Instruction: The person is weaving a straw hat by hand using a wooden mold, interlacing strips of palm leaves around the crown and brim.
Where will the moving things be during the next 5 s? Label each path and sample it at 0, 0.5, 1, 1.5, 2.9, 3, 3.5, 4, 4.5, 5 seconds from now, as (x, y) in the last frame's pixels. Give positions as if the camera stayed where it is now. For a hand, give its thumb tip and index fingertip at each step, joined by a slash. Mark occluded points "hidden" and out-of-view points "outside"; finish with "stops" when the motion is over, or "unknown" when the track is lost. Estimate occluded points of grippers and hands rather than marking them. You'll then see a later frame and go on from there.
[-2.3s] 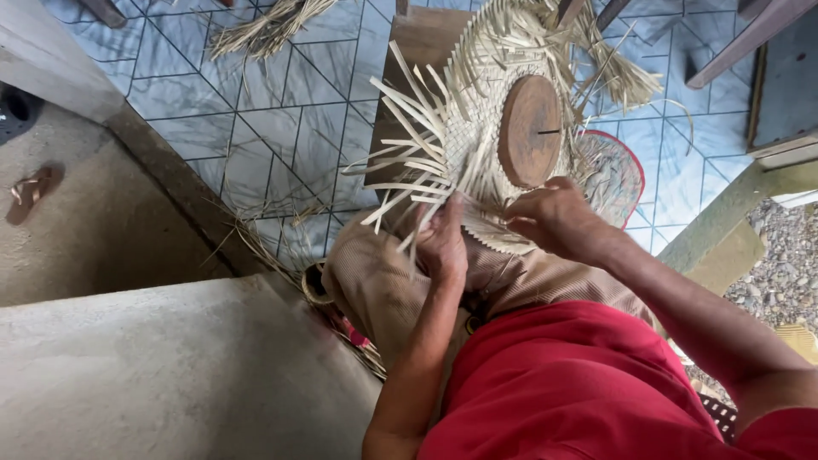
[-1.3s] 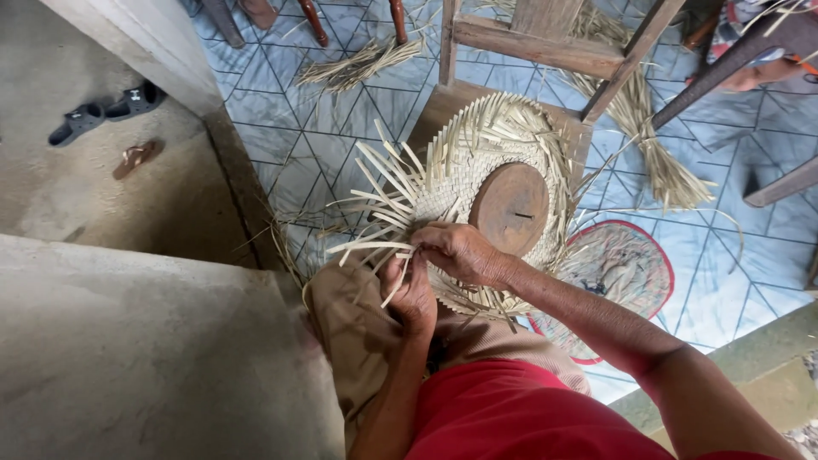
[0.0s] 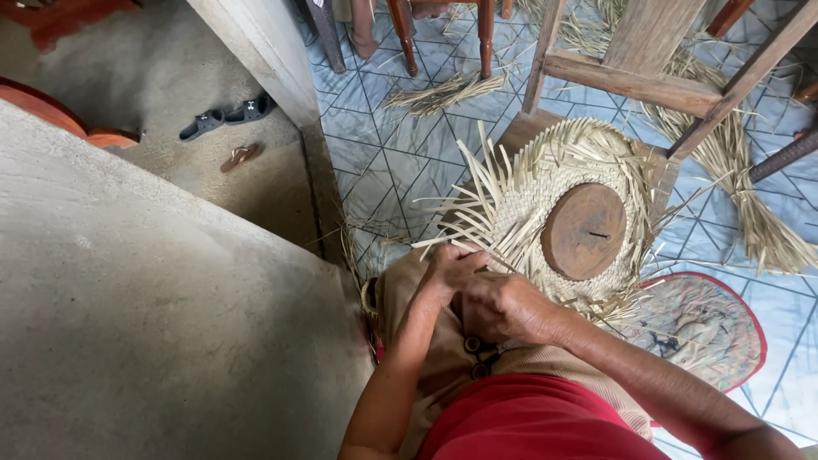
partly woven straw hat on wooden mold: (566, 224) (572, 224) (573, 228) (567, 172) (576, 208) (575, 209) (577, 214) stops
left hand: (487, 258)/(481, 265) (484, 256)/(483, 259) (491, 254)/(490, 260) (479, 228)/(479, 226) (502, 256)/(500, 251) (499, 260)/(499, 254) (495, 260)/(497, 251) (488, 262)/(502, 253) (496, 253)/(500, 256) (497, 253)/(499, 256)

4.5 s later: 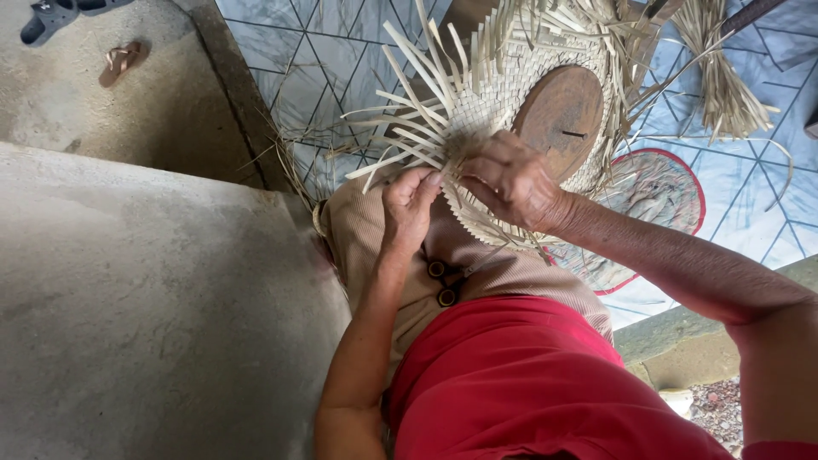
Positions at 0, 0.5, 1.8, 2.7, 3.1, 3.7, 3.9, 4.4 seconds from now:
left hand: (437, 174)/(443, 176) (439, 172)/(441, 175) (443, 169)/(443, 177) (447, 168)/(452, 165) (448, 168)/(451, 171) (455, 157)/(448, 164) (447, 156)/(438, 169) (451, 167)/(443, 170)
right hand: (453, 181)/(459, 176) (462, 172)/(458, 166) (457, 168)/(447, 170) (446, 154)/(434, 159) (440, 155)/(434, 157) (457, 181)/(447, 175) (457, 178)/(449, 171) (454, 172)/(443, 160)

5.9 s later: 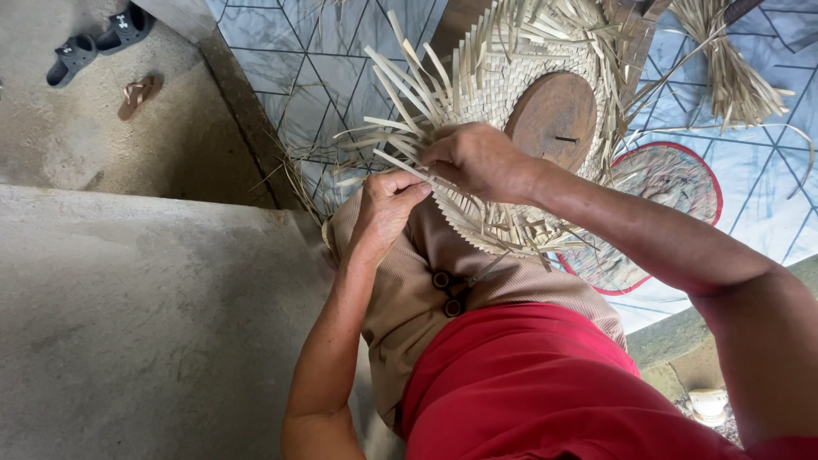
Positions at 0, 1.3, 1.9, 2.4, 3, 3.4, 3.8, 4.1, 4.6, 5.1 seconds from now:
left hand: (439, 187)/(439, 183) (428, 186)/(430, 177) (426, 186)/(433, 176) (429, 172)/(434, 179) (433, 168)/(436, 170) (431, 170)/(435, 167) (436, 182)/(436, 184) (434, 181)/(432, 180) stops
right hand: (432, 165)/(421, 168) (445, 196)/(441, 197) (439, 200)/(439, 197) (446, 183)/(446, 180) (441, 183)/(438, 184) (425, 175)/(430, 175) (408, 166)/(406, 169) (430, 166)/(429, 170) (427, 173)/(425, 171) (421, 169)/(421, 174)

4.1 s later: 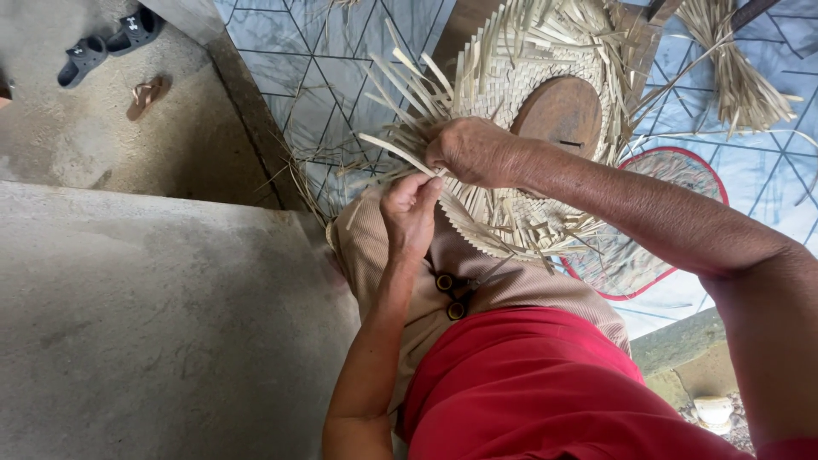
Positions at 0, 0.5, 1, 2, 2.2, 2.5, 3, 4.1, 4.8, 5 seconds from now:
right hand: (436, 164)/(436, 168) (433, 171)/(432, 169) (428, 167)/(428, 172) (423, 163)/(418, 158) (441, 164)/(436, 171) (434, 168)/(429, 165) (456, 182)/(453, 187) (450, 182)/(439, 178) (456, 193)/(478, 195) (459, 191)/(477, 195)

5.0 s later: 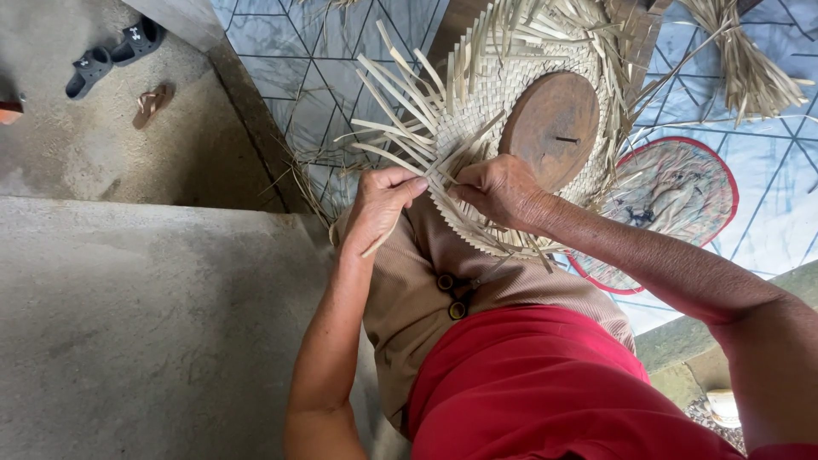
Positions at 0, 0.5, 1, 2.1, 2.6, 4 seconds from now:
right hand: (456, 191)/(474, 195) (413, 172)/(407, 170) (414, 170)/(405, 168) (438, 191)/(433, 191) (441, 184)/(446, 182) (438, 178)/(437, 169)

